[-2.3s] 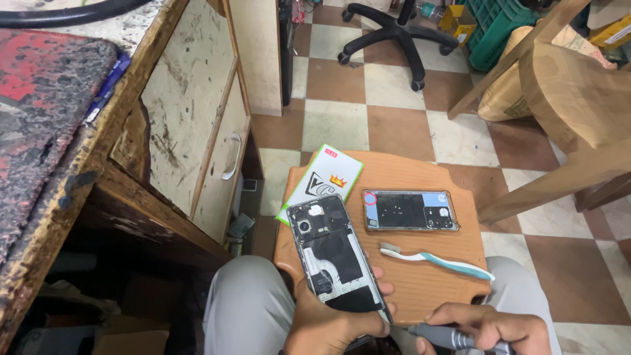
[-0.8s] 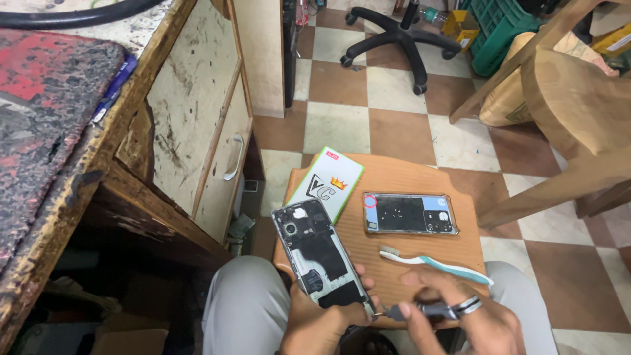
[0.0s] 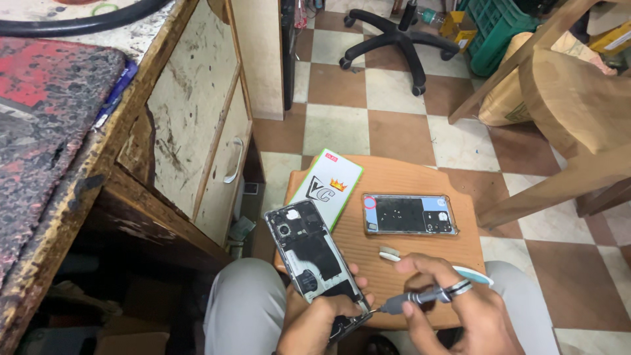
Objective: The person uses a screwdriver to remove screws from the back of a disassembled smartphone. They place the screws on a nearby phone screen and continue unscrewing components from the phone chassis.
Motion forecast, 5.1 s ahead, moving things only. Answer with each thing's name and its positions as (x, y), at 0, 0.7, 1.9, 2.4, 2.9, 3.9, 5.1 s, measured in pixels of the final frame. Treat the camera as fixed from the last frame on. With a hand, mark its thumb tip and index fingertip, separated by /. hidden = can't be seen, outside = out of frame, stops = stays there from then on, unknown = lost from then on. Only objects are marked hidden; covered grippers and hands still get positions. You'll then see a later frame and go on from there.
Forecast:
opened smartphone chassis: (317, 268) (312, 267) (297, 271) (303, 271) (345, 270) (367, 273) (315, 260)
grey precision screwdriver: (414, 300) (411, 300) (433, 244) (416, 221) (440, 258) (418, 275) (419, 277)
left hand: (349, 306)/(345, 262) (343, 304)/(334, 258) (342, 298)/(331, 258) (340, 295)/(330, 264) (375, 298)/(370, 265) (384, 312)/(389, 289) (342, 288)/(332, 243)
right hand: (409, 305)/(408, 266) (402, 294)/(407, 268) (429, 249)/(447, 245) (413, 222)/(428, 218) (435, 262)/(460, 256) (411, 280)/(433, 278) (412, 279)/(433, 276)

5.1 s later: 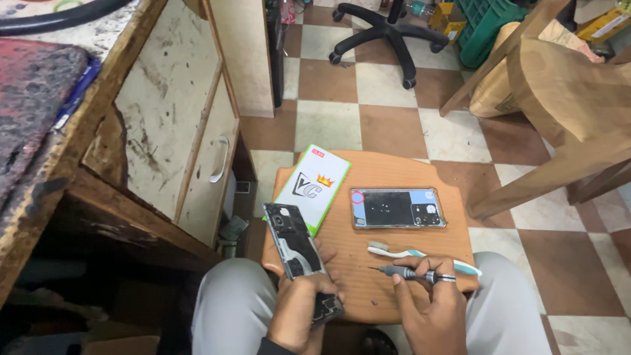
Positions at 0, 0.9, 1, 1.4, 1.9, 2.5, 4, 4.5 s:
opened smartphone chassis: (301, 259) (323, 259) (331, 261) (326, 260) (328, 261) (334, 264) (362, 284) (357, 283)
grey precision screwdriver: (404, 273) (422, 334) (413, 331) (403, 325) (402, 324) (423, 322) (469, 306) (458, 309)
left hand: (327, 287)/(318, 242) (322, 267)/(353, 224) (324, 261)/(358, 226) (323, 259)/(357, 225) (333, 268)/(357, 227) (342, 299)/(358, 233) (394, 308)/(399, 274) (387, 307)/(390, 272)
right hand: (398, 275)/(418, 272) (407, 330)/(446, 320) (394, 335)/(440, 317) (381, 316)/(431, 300) (380, 316)/(430, 300) (399, 317)/(450, 305) (443, 300)/(499, 290) (434, 303)/(490, 296)

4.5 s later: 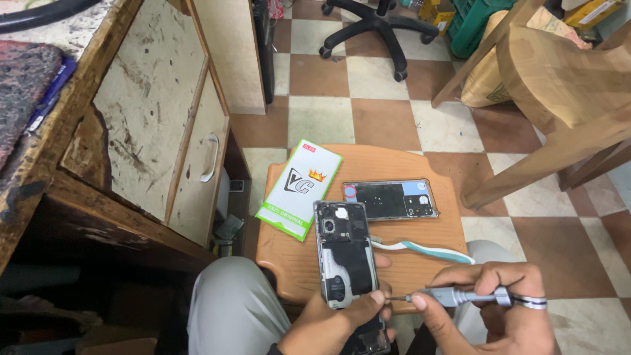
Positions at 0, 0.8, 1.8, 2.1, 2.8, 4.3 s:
opened smartphone chassis: (350, 276) (339, 262) (320, 260) (313, 261) (315, 262) (330, 265)
grey precision screwdriver: (451, 297) (423, 310) (535, 302) (494, 317) (440, 339) (442, 324)
left hand: (380, 299)/(383, 264) (345, 250)/(369, 242) (368, 317)/(346, 222) (360, 313)/(335, 224) (362, 314)/(337, 225) (360, 314)/(351, 229)
right hand: (427, 292)/(482, 283) (394, 305)/(446, 295) (507, 283)/(574, 285) (466, 311)/(528, 300) (414, 327)/(477, 313) (420, 321)/(459, 309)

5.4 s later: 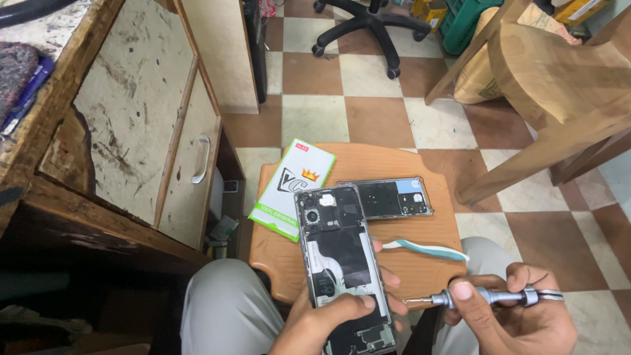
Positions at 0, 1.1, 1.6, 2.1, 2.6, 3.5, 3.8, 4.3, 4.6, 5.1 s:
opened smartphone chassis: (343, 269) (331, 265) (325, 255) (317, 255) (317, 259) (349, 256) (374, 272) (376, 274) stops
grey precision screwdriver: (475, 297) (411, 276) (409, 275) (409, 275) (429, 277) (447, 290) (458, 285) (454, 285) (456, 285) (463, 287)
left hand: (364, 309)/(375, 245) (350, 322)/(353, 245) (350, 285)/(350, 243) (346, 268)/(339, 243) (335, 297)/(329, 233) (355, 302)/(329, 234) (373, 304)/(390, 256) (393, 287)/(393, 285) (391, 287)/(391, 287) (391, 290)/(389, 291)
right hand: (463, 285)/(504, 284) (400, 279)/(421, 277) (400, 279)/(420, 275) (401, 277)/(419, 274) (424, 276)/(433, 266) (444, 290)/(460, 268) (455, 290)/(470, 265) (449, 288)/(470, 259) (447, 285)/(473, 259) (445, 288)/(485, 249)

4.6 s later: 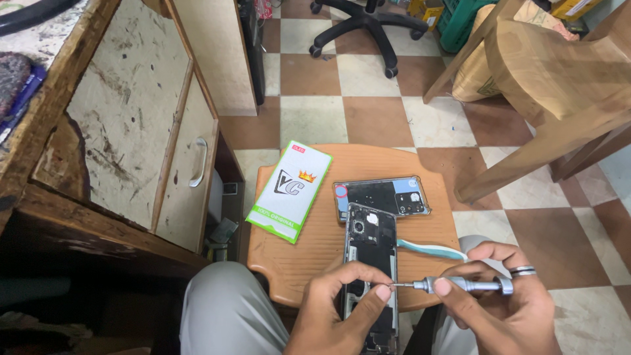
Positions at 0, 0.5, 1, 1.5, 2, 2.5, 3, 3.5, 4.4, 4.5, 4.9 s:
opened smartphone chassis: (371, 277) (371, 280) (369, 282) (364, 281) (371, 282) (361, 263) (360, 266) (358, 267) (348, 269) stops
grey precision screwdriver: (454, 285) (460, 288) (458, 289) (454, 290) (443, 286) (431, 324) (425, 321) (418, 319) (400, 321) (401, 318) (396, 321)
left hand: (387, 289)/(387, 289) (387, 292)/(385, 292) (386, 295)/(386, 296) (382, 294)/(382, 295) (372, 293)/(371, 250) (345, 330)/(333, 219) (348, 329)/(329, 220) (348, 328)/(326, 223) (335, 310)/(328, 225) (330, 307)/(326, 227) (323, 315)/(325, 235)
right hand: (444, 285)/(470, 259) (442, 288)/(481, 248) (441, 291)/(483, 250) (433, 295)/(478, 253) (424, 290)/(471, 248) (409, 318)/(462, 286) (406, 316)/(452, 287) (400, 315)/(441, 286) (391, 322)/(396, 295) (386, 313)/(396, 298) (379, 317)/(390, 296)

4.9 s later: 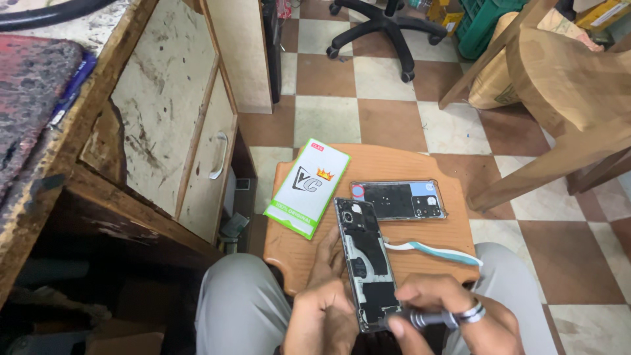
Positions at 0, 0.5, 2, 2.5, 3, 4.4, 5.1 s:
opened smartphone chassis: (368, 263) (367, 267) (359, 266) (357, 269) (356, 271) (353, 258) (365, 260)
grey precision screwdriver: (416, 319) (416, 315) (410, 312) (407, 315) (403, 317) (416, 204) (428, 275)
left hand: (344, 310)/(345, 233) (345, 301)/(344, 226) (337, 307)/(343, 248) (339, 302)/(344, 247) (340, 296)/(343, 247) (344, 306)/(322, 223) (333, 259)/(329, 227)
right hand: (398, 316)/(411, 295) (392, 313)/(405, 300) (398, 311)/(405, 302) (395, 317)/(406, 290) (380, 315)/(393, 294) (412, 205)/(429, 200) (412, 273)/(460, 260)

